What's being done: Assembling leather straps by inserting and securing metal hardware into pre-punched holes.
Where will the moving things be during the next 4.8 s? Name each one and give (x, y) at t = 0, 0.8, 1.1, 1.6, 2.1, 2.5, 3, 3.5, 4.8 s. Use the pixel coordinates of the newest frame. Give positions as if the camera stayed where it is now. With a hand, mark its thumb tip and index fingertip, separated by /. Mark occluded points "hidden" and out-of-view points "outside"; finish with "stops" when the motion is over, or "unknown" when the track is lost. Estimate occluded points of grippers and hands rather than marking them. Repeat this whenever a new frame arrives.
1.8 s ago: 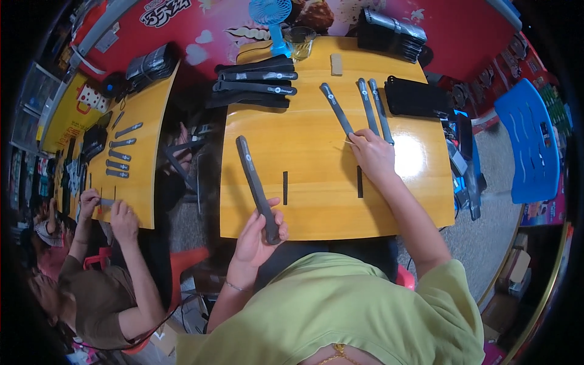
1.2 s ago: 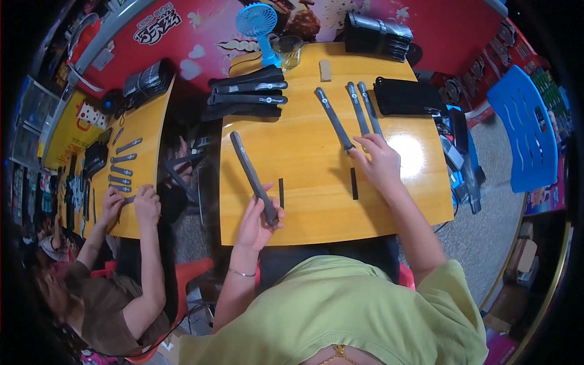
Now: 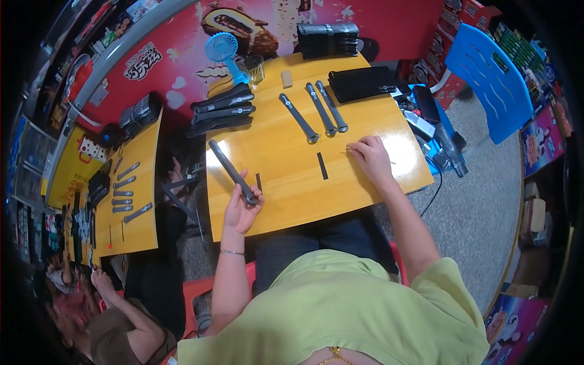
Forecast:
bunch of dark gray straps: (232, 172) (230, 170) (230, 172) (228, 176) (229, 175) (222, 183) (232, 176) stops
right hand: (356, 148)/(356, 145) outside outside (205, 355)/(193, 349) (188, 333)/(179, 330) (190, 272)/(177, 271) (343, 86)/(340, 65) (342, 82)/(339, 72) (342, 83)/(339, 74)

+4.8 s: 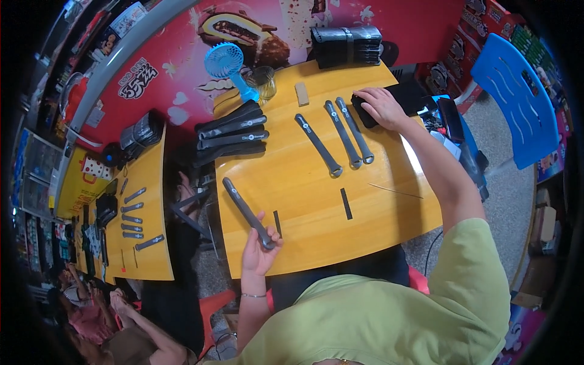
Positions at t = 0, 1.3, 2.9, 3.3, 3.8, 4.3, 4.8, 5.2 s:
bunch of dark gray straps: (247, 213) (247, 213) (247, 213) (246, 213) (245, 216) (242, 219) (225, 245) (223, 254)
thin wooden stick: (395, 191) (395, 191) (395, 191) (395, 191) (395, 191) (347, 220) (284, 252) (285, 247)
left hand: (254, 226)/(264, 212) (253, 226)/(263, 212) (255, 225)/(264, 210) (254, 226)/(262, 211) (252, 228)/(260, 213) (266, 233)/(263, 214) (270, 245)/(258, 227) (273, 244)/(257, 230)
right hand: (365, 102)/(361, 90) (378, 110)/(366, 97) (380, 120)/(373, 109) (380, 119)/(379, 114) (389, 168)/(391, 154) (386, 202)/(385, 196) (311, 255)/(285, 241) (315, 253)/(287, 241)

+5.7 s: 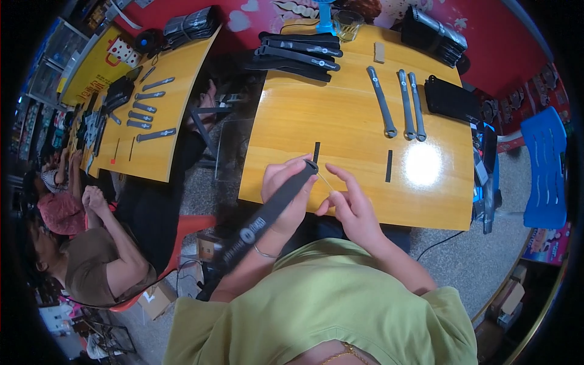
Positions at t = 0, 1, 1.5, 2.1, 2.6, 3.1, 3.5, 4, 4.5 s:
bunch of dark gray straps: (265, 217) (271, 139) (285, 129) (352, 163) (294, 141) (339, 158) (272, 168) (262, 144) (258, 143)
thin wooden stick: (328, 184) hidden hidden hidden (344, 192) (350, 153) (353, 129) (356, 107) (384, 110)
dark gray strap with white logo: hidden hidden hidden (370, 162) (310, 173) (353, 157) (420, 65) (351, 96) (350, 97)
left hand: (315, 173)/(302, 159) (325, 175)/(306, 173) (329, 173)/(323, 168) (345, 218)/(330, 220) (305, 170)/(312, 159) (333, 194)/(339, 191) (276, 195)/(281, 194) (282, 169)/(281, 163) (281, 169)/(278, 161)
right hand: (335, 190)/(329, 166) (329, 180)/(324, 169) (338, 174)/(331, 167) (381, 143)/(375, 140) (359, 200)/(356, 175) (361, 151)/(357, 147) (442, 68)/(439, 64) (371, 113)/(363, 105) (389, 112)/(390, 106)

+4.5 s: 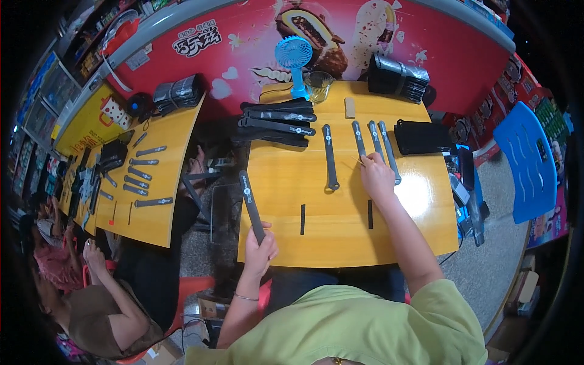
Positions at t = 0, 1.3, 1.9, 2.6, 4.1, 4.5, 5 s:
bunch of dark gray straps: (252, 210) (249, 209) (250, 210) (251, 203) (255, 265) (244, 236) (250, 190)
thin wooden stick: (361, 163) (357, 164) (353, 171) (314, 231) (308, 233) (305, 226) (300, 219)
dark gray strap with white logo: (329, 157) (351, 152) (352, 152) (353, 157) stops
left hand: (274, 231)/(271, 224) (266, 228)/(268, 223) (262, 227)/(269, 223) (272, 213)/(272, 195) (295, 226)/(283, 220) (298, 226)/(281, 210) (308, 218)/(295, 194)
right hand: (366, 164)/(366, 158) (362, 170)/(363, 161) (357, 175)/(357, 164) (323, 236)/(313, 221) (317, 238)/(312, 214) (313, 231)/(311, 208) (312, 226)/(309, 210)

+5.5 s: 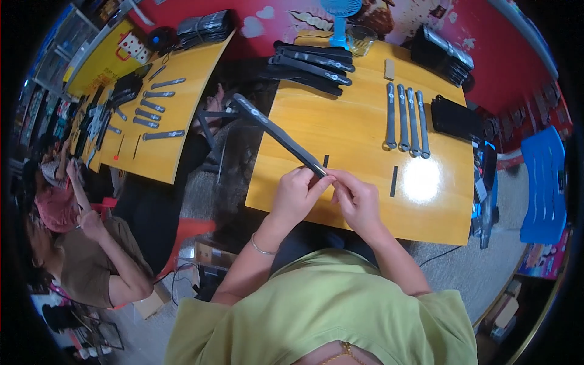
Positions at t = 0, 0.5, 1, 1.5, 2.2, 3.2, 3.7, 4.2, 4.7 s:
bunch of dark gray straps: (281, 137) (285, 143) (316, 162) (337, 159) (284, 174) (287, 156) (268, 156) (264, 186) (275, 208)
thin wooden stick: (324, 172) (330, 174) (319, 204) hidden hidden (362, 148) (334, 187) (339, 193) (333, 196)
dark gray strap with white logo: hidden hidden (314, 162) (337, 156) (374, 95) (378, 114) stops
left hand: (333, 175)/(326, 174) (335, 190)/(322, 199) (332, 192)/(334, 178) (338, 190)/(344, 185) (283, 194)/(304, 187) (310, 177)/(313, 159) (319, 174)/(309, 155) (324, 180)/(309, 162) (322, 183)/(309, 169)
right hand: (339, 182)/(330, 168) (348, 180)/(339, 170) (352, 208)/(335, 193) (348, 190)/(345, 178) (388, 108)/(385, 98) (372, 156)/(370, 144) (356, 203)/(345, 179) (349, 203)/(344, 177) (344, 200)/(333, 185)

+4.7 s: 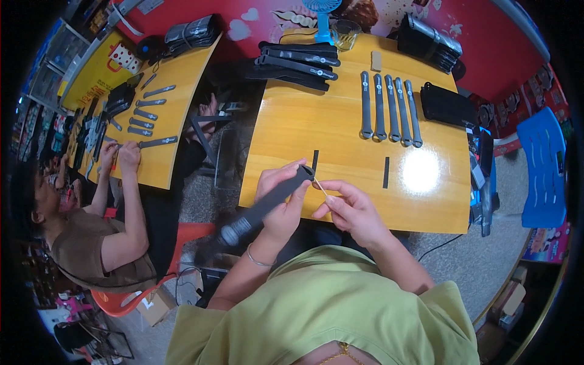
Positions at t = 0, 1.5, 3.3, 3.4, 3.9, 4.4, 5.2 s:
bunch of dark gray straps: (265, 206) (257, 209) (283, 142) (287, 142) (331, 179) (286, 157) (286, 191)
thin wooden stick: (323, 191) (312, 180) hidden hidden (332, 169) (386, 170) hidden
dark gray strap with white logo: hidden hidden hidden hidden (330, 141) (286, 155) (409, 64)
left hand: (310, 178)/(295, 165) (311, 186)/(295, 173) (332, 181)/(326, 176) (338, 182)/(333, 178) (335, 205)/(331, 202) (299, 165)/(305, 153) (290, 213)/(297, 211)
right hand: (334, 195)/(322, 179) (323, 186)/(321, 170) (339, 180)/(334, 179) (345, 175)/(340, 173) (356, 172)/(352, 164) (379, 183)/(381, 157) (437, 51)/(433, 45)

